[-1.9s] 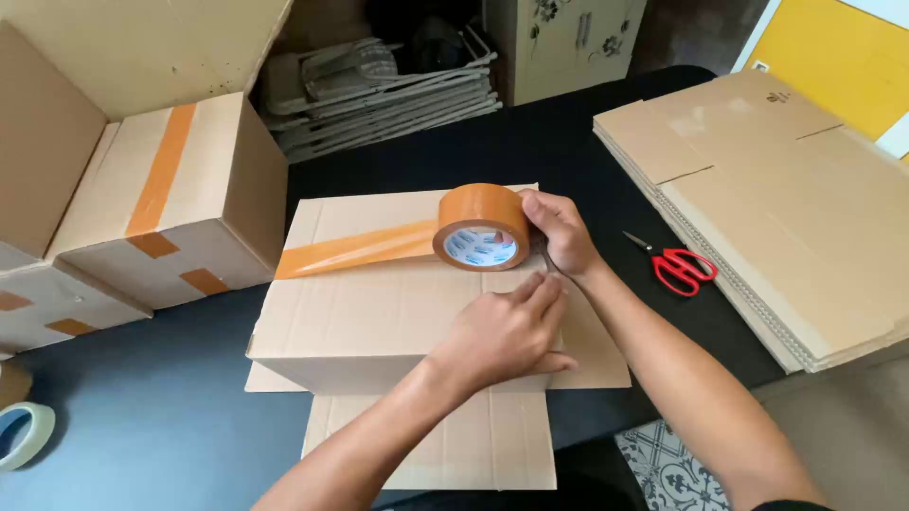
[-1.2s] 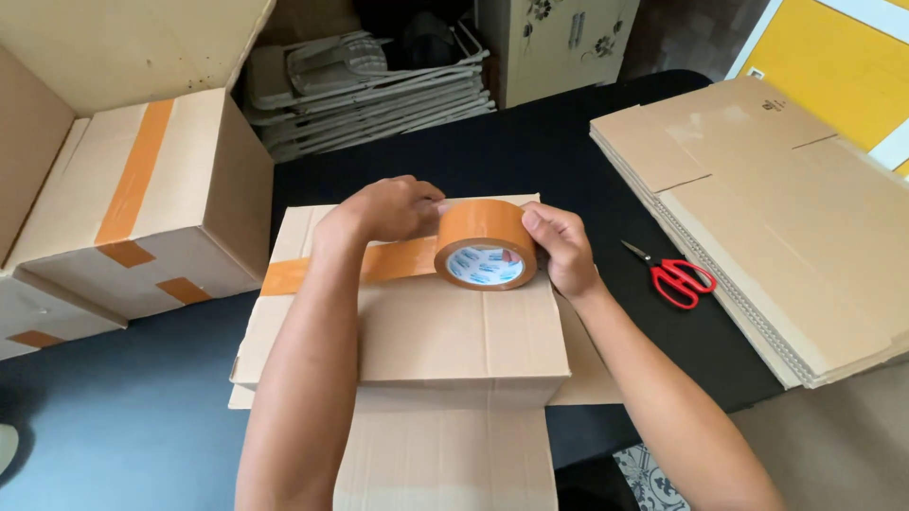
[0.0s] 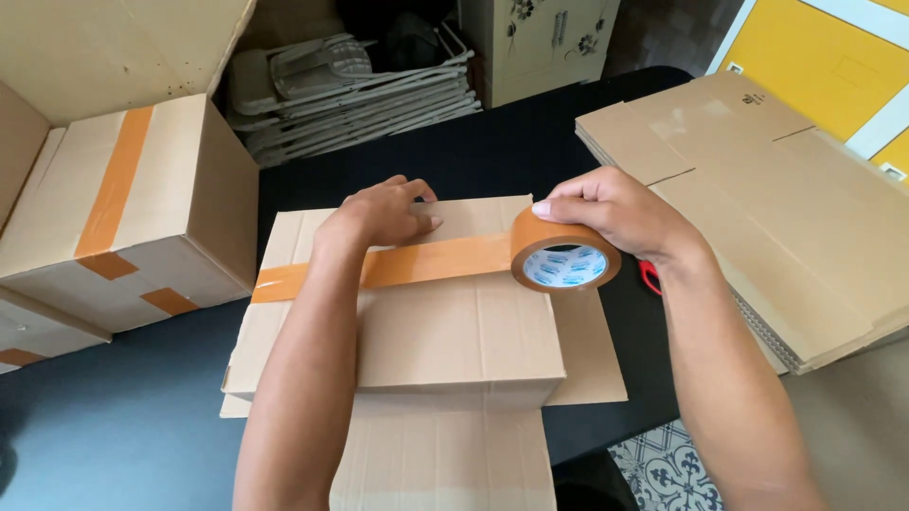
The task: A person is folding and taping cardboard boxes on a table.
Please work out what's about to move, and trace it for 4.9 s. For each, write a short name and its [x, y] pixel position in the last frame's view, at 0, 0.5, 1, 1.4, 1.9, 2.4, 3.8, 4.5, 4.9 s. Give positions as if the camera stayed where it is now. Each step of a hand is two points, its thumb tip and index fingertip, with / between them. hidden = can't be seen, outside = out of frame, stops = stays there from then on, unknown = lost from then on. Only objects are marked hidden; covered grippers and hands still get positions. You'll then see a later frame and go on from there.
brown cardboard box: [402, 312] [401, 316] [402, 316] [397, 316] [396, 317] [398, 317] [418, 311] [445, 279] [433, 262]
orange packing tape roll: [564, 251] [598, 270] [595, 287] [591, 288] [590, 297] [591, 298] [602, 305] [602, 329] [529, 347]
left hand: [426, 218]/[434, 198] [428, 221]/[436, 200] [431, 221]/[436, 203] [550, 244]/[553, 244] [545, 252]/[554, 251] [544, 250]/[550, 254] [309, 262]/[293, 288] [449, 186]/[419, 167] [535, 267]/[545, 242]
right hand: [555, 211]/[548, 233] [572, 233]/[568, 257] [576, 249]/[572, 277] [580, 246]/[574, 276] [577, 258]/[578, 289] [580, 258]/[574, 290] [591, 264]/[588, 292] [604, 295]/[586, 300] [544, 322]/[525, 320]

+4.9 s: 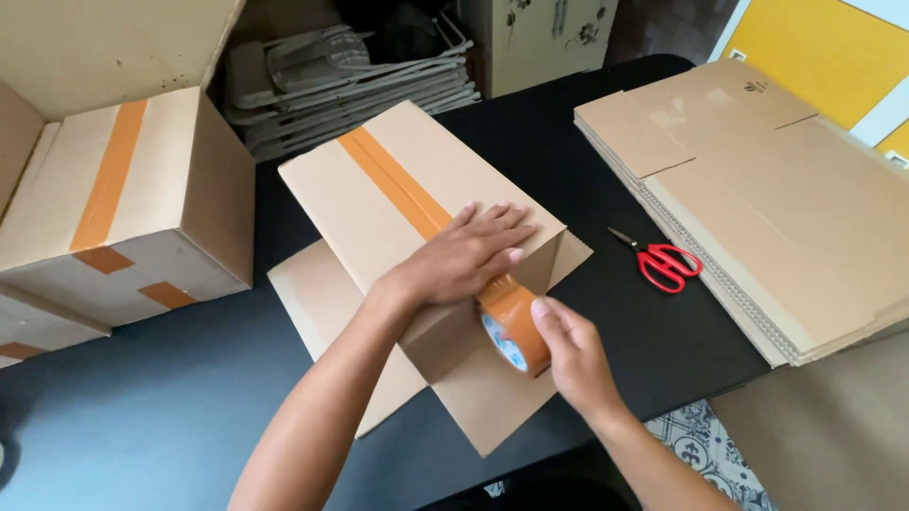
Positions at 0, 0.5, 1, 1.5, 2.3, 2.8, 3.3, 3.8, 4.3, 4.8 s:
brown cardboard box: [423, 248] [404, 239] [399, 240] [397, 233] [408, 234] stops
orange packing tape roll: [517, 332] [471, 343] [461, 369] [460, 365] [460, 365] [460, 359] [466, 378] [465, 376] [455, 380] [443, 414]
red-handled scissors: [659, 260] [659, 260] [659, 260] [659, 260] [658, 249] [551, 328] [534, 307] [494, 316] [493, 311] [522, 318]
left hand: [524, 252]/[536, 227] [456, 288]/[470, 245] [440, 291]/[449, 252] [443, 307]/[441, 253] [387, 332]/[388, 320] [479, 360]/[424, 326] [472, 367]/[456, 333] [480, 364]/[464, 321] [474, 364]/[464, 325] [464, 407]/[466, 373]
right hand: [534, 307]/[516, 307] [495, 374]/[483, 362] [468, 381]/[467, 384] [623, 280]/[630, 254] [671, 267]/[675, 236] [575, 338]/[545, 303] [554, 331]/[540, 288] [510, 340]/[512, 302] [515, 339]/[514, 304] [541, 343]/[530, 310]

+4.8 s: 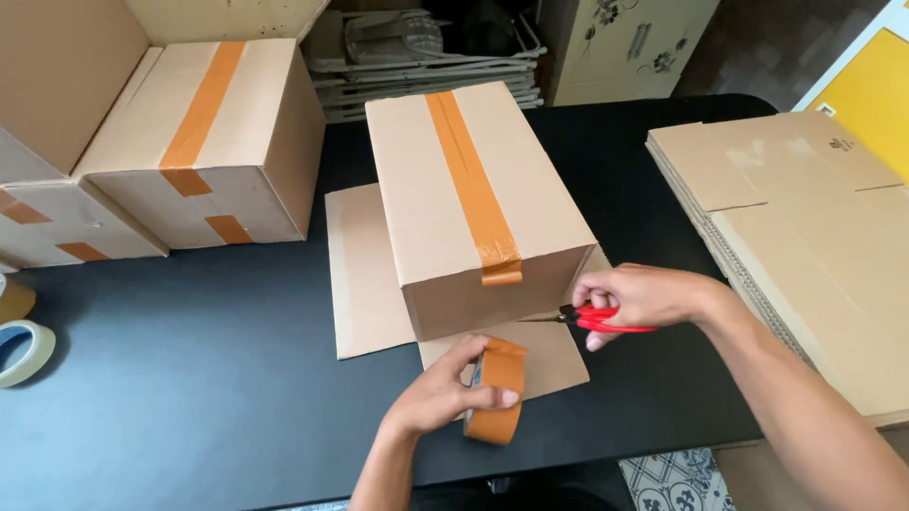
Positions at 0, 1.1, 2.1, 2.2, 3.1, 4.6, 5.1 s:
orange packing tape roll: [493, 395] [247, 356] [232, 350] stops
red-handled scissors: [591, 318] [695, 285] [707, 285] stops
left hand: [513, 393]/[515, 362] [271, 329]/[257, 320] [479, 300]/[512, 280] [480, 298]/[509, 281] [491, 289]/[495, 292] [495, 286]/[492, 295] [495, 274]/[482, 272]
right hand: [590, 350]/[583, 316] [700, 297]/[709, 280] [502, 317]/[501, 297] [500, 322]/[498, 309] [520, 296]/[516, 302] [509, 282]/[509, 291] [510, 278]/[510, 286]

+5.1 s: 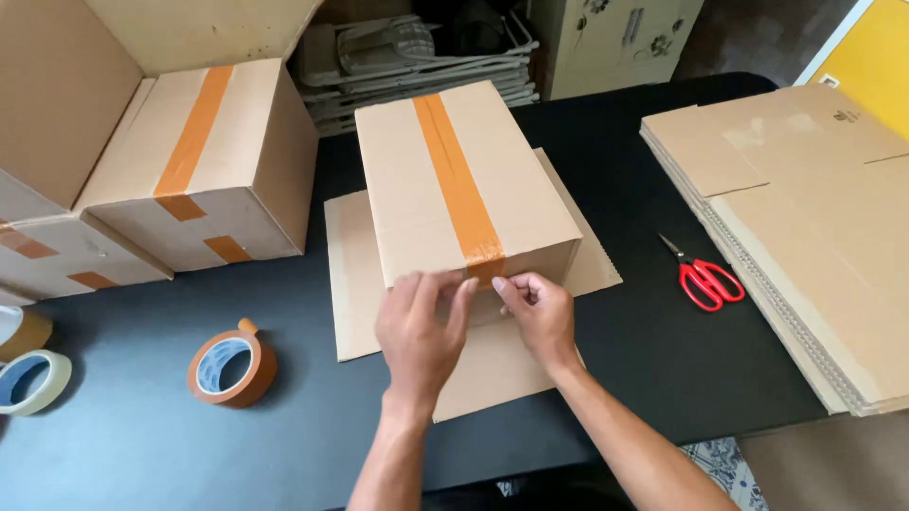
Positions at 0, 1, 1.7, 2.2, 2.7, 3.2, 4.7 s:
left hand: [474, 280]/[462, 279] [499, 280]/[486, 226] [486, 258]/[488, 237] [480, 264]/[485, 239] [486, 256]/[489, 247] [489, 169]/[453, 159] [411, 105]/[381, 148]
right hand: [497, 282]/[499, 290] [485, 276]/[491, 226] [495, 253]/[490, 235] [485, 280]/[489, 230] [495, 250]/[485, 236] [497, 248]/[487, 237] [603, 204]/[573, 191]

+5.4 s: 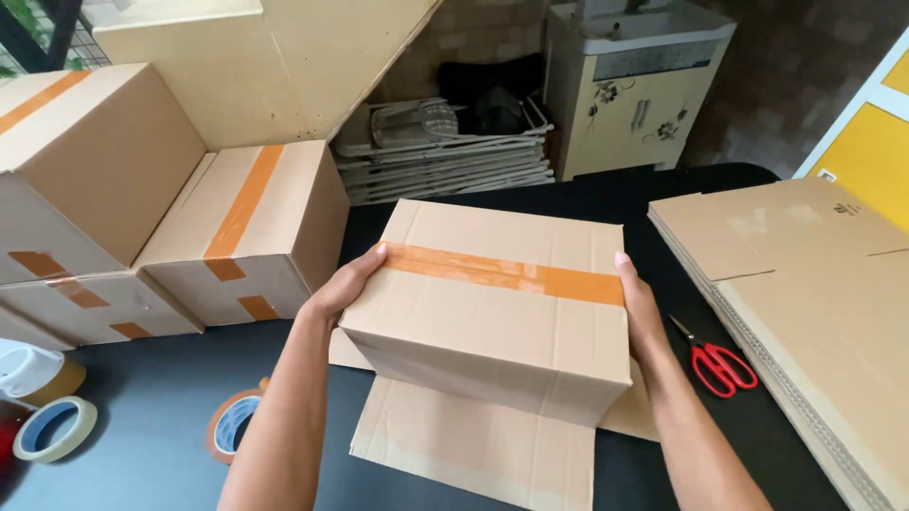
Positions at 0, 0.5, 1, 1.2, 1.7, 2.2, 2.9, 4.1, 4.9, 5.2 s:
brown cardboard box: [490, 305] [502, 241] [509, 231] [509, 239] [505, 295] [504, 306] [496, 303] [503, 333] [501, 310] [500, 311]
left hand: [389, 250]/[393, 247] [303, 218]/[361, 180] [299, 265]/[364, 233] [310, 283]/[369, 274] [314, 307]/[351, 345] [325, 318]/[366, 301] [327, 357]/[356, 323] [351, 374]/[390, 367] [370, 363]/[378, 381] [367, 362]/[337, 322]
right hand: [611, 256]/[591, 270] [631, 248]/[654, 181] [707, 268]/[658, 234] [689, 277]/[645, 248] [678, 304]/[645, 286] [663, 335]/[641, 326] [672, 351]/[641, 321] [686, 359]/[629, 350] [653, 350]/[636, 317] [648, 348]/[654, 302]

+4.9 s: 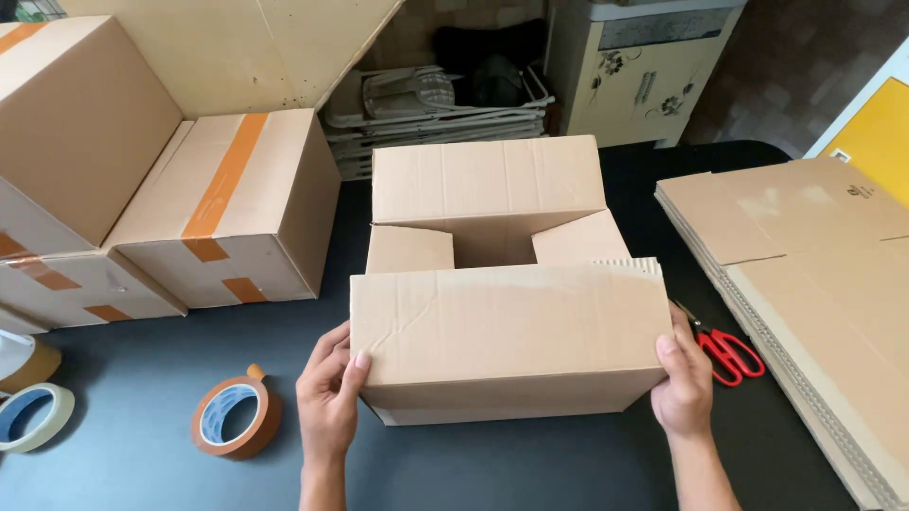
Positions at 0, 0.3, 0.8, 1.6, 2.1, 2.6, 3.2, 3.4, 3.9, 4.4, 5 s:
brown cardboard box: [504, 298] [503, 299] [504, 294] [494, 275] [497, 314] [494, 339] stops
left hand: [364, 355]/[373, 372] [361, 354]/[328, 310] [371, 347]/[354, 271] [390, 232]/[363, 191] [350, 233]/[361, 220] [318, 292]/[354, 270] [359, 315]/[366, 312] [357, 315]/[361, 294] [361, 320]/[369, 298] stops
right hand: [664, 342]/[645, 305] [659, 339]/[665, 290] [647, 334]/[645, 268] [570, 235]/[589, 180] [591, 226]/[589, 199] [626, 253]/[590, 236] [612, 293]/[596, 275] [613, 293]/[598, 273] [584, 307]/[574, 290] [471, 359]/[470, 315] [604, 311]/[603, 261]

